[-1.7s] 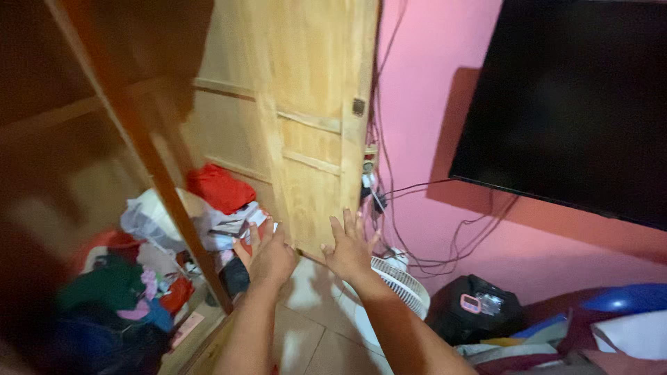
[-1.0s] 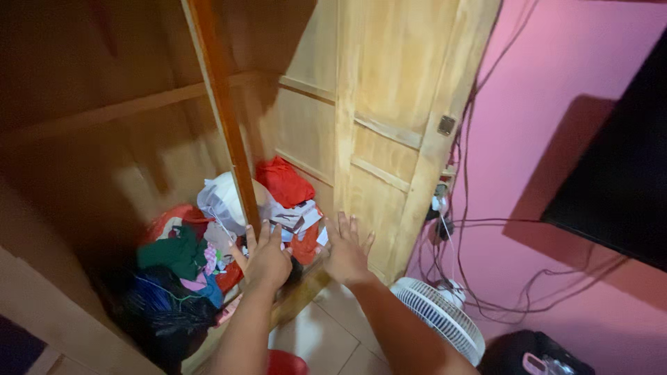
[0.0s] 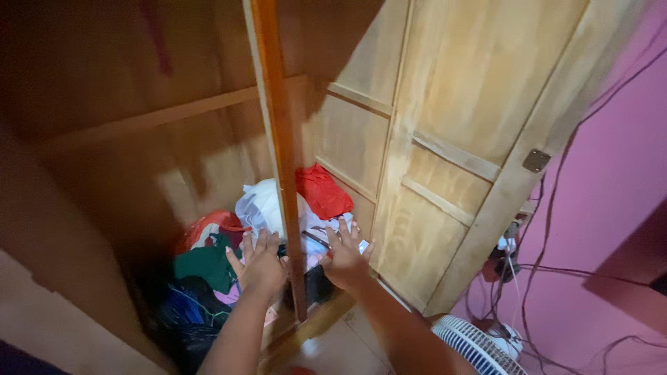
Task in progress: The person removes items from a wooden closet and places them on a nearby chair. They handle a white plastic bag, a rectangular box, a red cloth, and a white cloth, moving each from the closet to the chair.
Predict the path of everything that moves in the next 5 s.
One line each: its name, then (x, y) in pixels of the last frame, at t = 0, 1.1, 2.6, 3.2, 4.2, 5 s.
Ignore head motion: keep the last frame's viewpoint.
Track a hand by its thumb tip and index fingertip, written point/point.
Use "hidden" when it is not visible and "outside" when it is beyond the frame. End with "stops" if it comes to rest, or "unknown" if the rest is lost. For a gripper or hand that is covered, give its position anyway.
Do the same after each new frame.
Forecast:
left hand: (284, 259)/(274, 233) (254, 266)/(250, 237) (264, 320)/(263, 295) (263, 318)/(261, 294) (271, 244)/(267, 226) (271, 222)/(270, 201)
right hand: (320, 260)/(330, 229) (303, 266)/(315, 235) (287, 323)/(297, 298) (282, 321)/(290, 298) (277, 247)/(283, 228) (277, 225)/(283, 206)

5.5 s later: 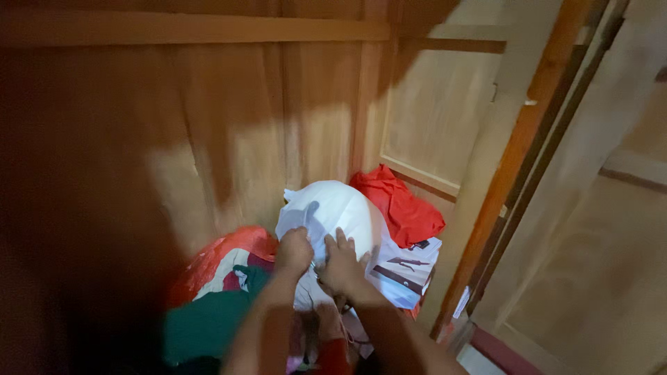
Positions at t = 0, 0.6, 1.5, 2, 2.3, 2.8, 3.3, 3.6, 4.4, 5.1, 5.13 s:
white bag with round helmet-like contents: (330, 221) (330, 221) (330, 221) (330, 221) (348, 227) (315, 227) (299, 265) (375, 361) outside outside outside
left hand: (307, 237)/(306, 238) (299, 236)/(300, 242) (335, 226)/(322, 227) (343, 236)/(329, 228) (327, 230)/(321, 219) (311, 225)/(281, 198) (400, 259)/(292, 239) (542, 335)/(396, 284) outside outside outside
right hand: (319, 269)/(328, 237) (324, 282)/(340, 243) (337, 272)/(363, 243) (338, 272)/(377, 245) (334, 281)/(367, 241) (343, 301)/(382, 251) (405, 318)/(450, 270) (503, 301)/(514, 271) outside outside outside

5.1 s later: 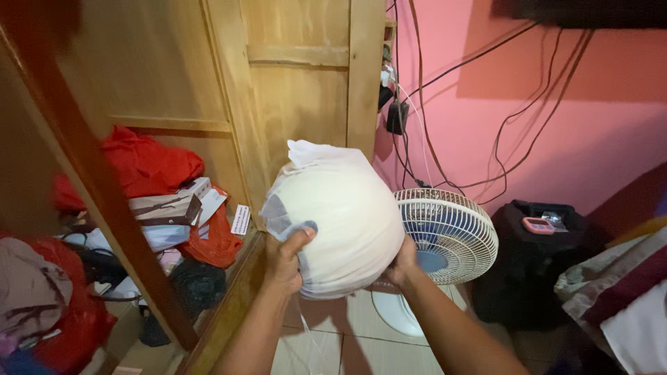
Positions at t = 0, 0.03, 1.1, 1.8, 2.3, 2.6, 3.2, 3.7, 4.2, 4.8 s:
white bag with round helmet-like contents: (333, 221) (334, 222) (311, 287) (376, 319) (464, 359) outside outside outside (483, 373) (480, 365)
left hand: (309, 234)/(305, 208) (310, 234)/(304, 209) (314, 264)/(305, 244) (371, 289)/(357, 274) (463, 331)/(450, 308) (484, 346)/(459, 318) (481, 359)/(460, 333) (460, 356)/(458, 315) (464, 352)/(463, 315) (468, 362)/(467, 326)
right hand: (395, 224)/(372, 220) (394, 225)/(371, 224) (350, 251)/(348, 254) (415, 262)/(412, 269) (506, 299)/(501, 302) (530, 318)/(524, 321) (517, 332)/(514, 336) (518, 337)/(514, 333) (524, 338)/(519, 333) (490, 364)/(493, 330)

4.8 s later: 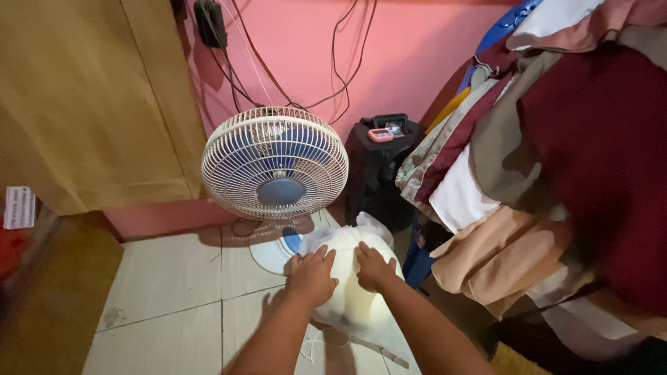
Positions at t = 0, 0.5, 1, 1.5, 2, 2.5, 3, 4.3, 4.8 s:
white bag with round helmet-like contents: (352, 281) (335, 280) (335, 280) (335, 280) (335, 280) (335, 280) (335, 280) hidden hidden
left hand: (336, 283)/(332, 251) (327, 278)/(322, 244) (289, 263)/(277, 228) (211, 280)/(192, 244) (150, 291)/(121, 252) (92, 303)/(54, 261) (16, 319)/outside (7, 254)/outside outside
right hand: (360, 277)/(359, 248) (348, 272)/(355, 241) (316, 243)/(325, 210) (247, 254)/(254, 215) (194, 272)/(200, 226) (141, 283)/(147, 233) (75, 283)/(80, 234) (44, 247)/(34, 209) outside

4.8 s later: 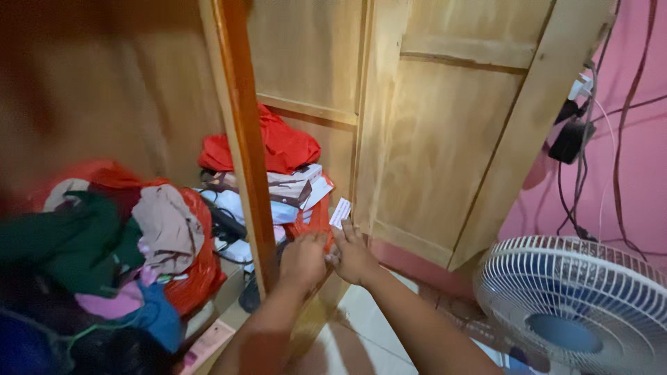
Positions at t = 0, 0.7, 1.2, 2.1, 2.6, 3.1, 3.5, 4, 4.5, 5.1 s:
long pink and brown rectangular box: (266, 187) (266, 187) (266, 187) (266, 187) (266, 187) (266, 187) (262, 189) (278, 198) (298, 206) (346, 221)
left hand: (325, 257)/(322, 236) (239, 252)/(233, 226) (245, 237)/(238, 207) (242, 227)/(237, 199) (243, 229)/(238, 201) (244, 235)/(238, 207) (243, 237)/(238, 208) (246, 242)/(241, 213) (245, 246)/(238, 218) (250, 254)/(233, 225)
right hand: (324, 256)/(331, 220) (284, 250)/(292, 216) (303, 231)/(310, 205) (298, 230)/(301, 219) (297, 218)/(301, 214) (303, 198)/(299, 202) (318, 204)/(306, 206) (330, 207)/(322, 214) (351, 216)/(350, 214) (402, 226)/(393, 233)

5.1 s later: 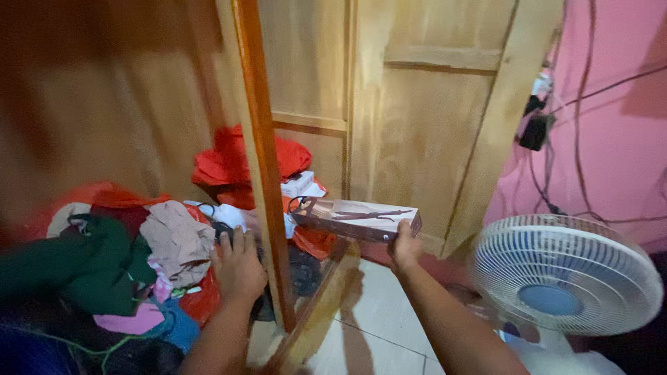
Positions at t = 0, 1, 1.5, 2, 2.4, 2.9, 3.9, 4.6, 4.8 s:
long pink and brown rectangular box: (356, 219) (545, 301) outside outside outside outside outside hidden hidden
left hand: (265, 257)/(247, 231) (386, 272)/(390, 224) (474, 306)/(499, 270) (555, 303)/(582, 269) (570, 311)/(597, 277) (539, 324)/(569, 293) (503, 303)/(530, 265) outside outside
right hand: (405, 222)/(396, 230) (559, 263)/(536, 265) outside outside outside outside outside outside outside

